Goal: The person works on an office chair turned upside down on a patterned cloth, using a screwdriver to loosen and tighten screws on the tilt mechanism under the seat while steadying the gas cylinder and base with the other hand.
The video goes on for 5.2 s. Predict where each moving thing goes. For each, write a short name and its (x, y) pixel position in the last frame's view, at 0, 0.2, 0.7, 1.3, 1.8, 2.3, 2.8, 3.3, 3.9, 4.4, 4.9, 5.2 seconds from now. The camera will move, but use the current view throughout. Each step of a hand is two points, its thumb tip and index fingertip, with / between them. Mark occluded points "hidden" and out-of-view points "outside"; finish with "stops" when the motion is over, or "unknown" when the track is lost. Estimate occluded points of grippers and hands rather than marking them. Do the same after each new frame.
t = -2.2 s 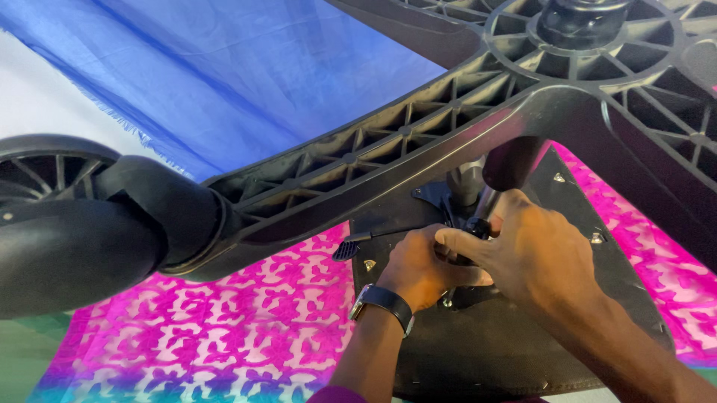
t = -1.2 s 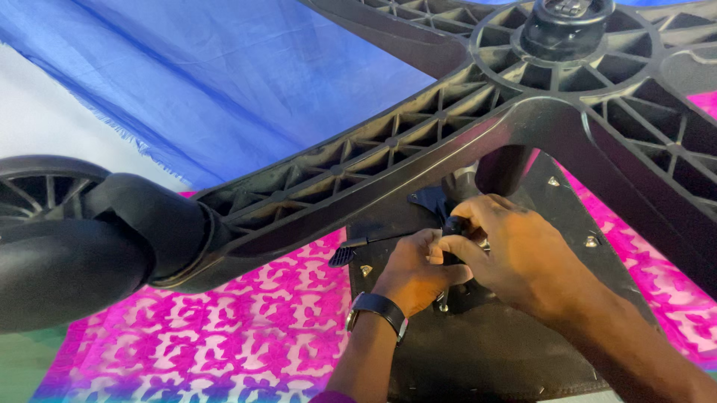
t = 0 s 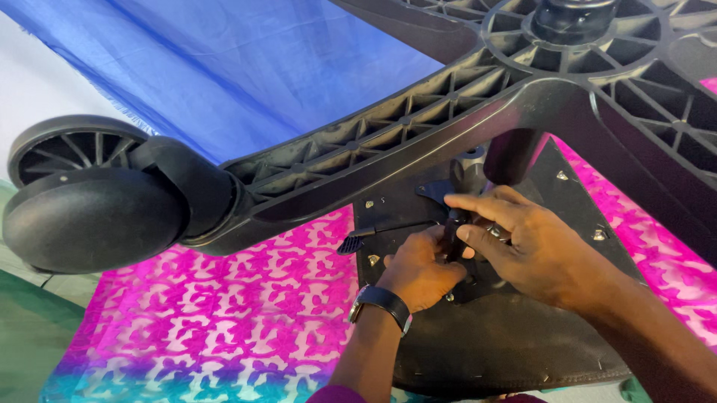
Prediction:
black-handled screwdriver: (454, 240) (459, 244) (454, 254) (464, 239) (467, 251) (461, 252) (459, 241) (453, 259) (465, 241) (458, 253) (464, 243) (459, 236)
left hand: (463, 269)/(464, 243) (465, 272)/(457, 247) (473, 275)/(458, 260) (458, 268)/(467, 226) (457, 262)/(454, 251) (476, 282)/(464, 258) (459, 272)/(466, 240) (477, 278)/(469, 255) (466, 271)/(464, 240) (482, 269)/(462, 253) (469, 267)/(462, 247) (458, 265)/(463, 248)
right hand: (468, 239)/(455, 208) (457, 234)/(466, 208) (451, 243)/(499, 235) (481, 232)/(465, 200) (452, 232)/(491, 225) (457, 221)/(473, 231) (468, 243)/(459, 192) (449, 248)/(502, 242) (475, 244)/(458, 207) (440, 239)/(482, 231) (459, 232)/(470, 208) (472, 239)/(462, 199)

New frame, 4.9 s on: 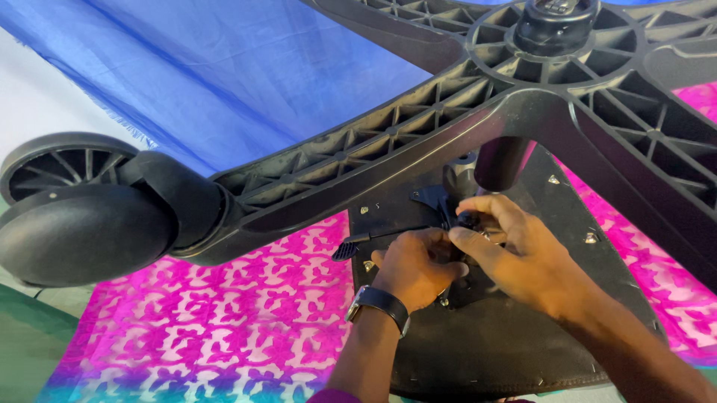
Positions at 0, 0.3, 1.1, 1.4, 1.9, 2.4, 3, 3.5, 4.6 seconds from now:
black-handled screwdriver: (459, 245) (454, 239) (451, 243) (459, 241) (472, 253) (468, 252) (485, 246) (484, 245) (479, 249)
left hand: (464, 269)/(458, 249) (453, 267)/(459, 251) (466, 271)/(445, 245) (466, 270)/(460, 238) (452, 307)/(444, 304) (444, 303)/(442, 303) (447, 302)/(447, 305) (443, 297)/(442, 296) (442, 263)/(436, 263)
right hand: (454, 234)/(464, 211) (467, 241)/(457, 202) (446, 243)/(457, 202) (451, 243)/(454, 213) (443, 247)/(475, 220) (463, 246)/(468, 217) (473, 235)/(484, 215) (481, 235)/(488, 216) (458, 268)/(469, 248)

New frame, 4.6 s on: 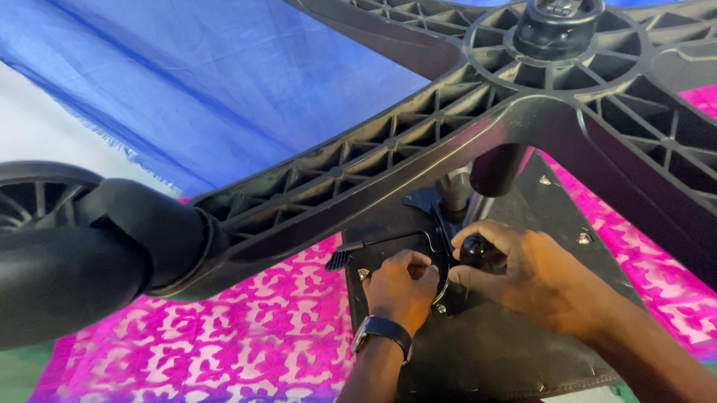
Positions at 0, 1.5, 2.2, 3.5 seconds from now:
black-handled screwdriver: (473, 255) (526, 236) (520, 214) (502, 201)
left hand: (436, 269)/(430, 269) (460, 232)/(427, 195) (468, 211)/(450, 176) (467, 209)/(455, 183)
right hand: (452, 276)/(462, 254) (496, 239)/(518, 251) (483, 198)/(491, 164) (467, 190)/(468, 169)

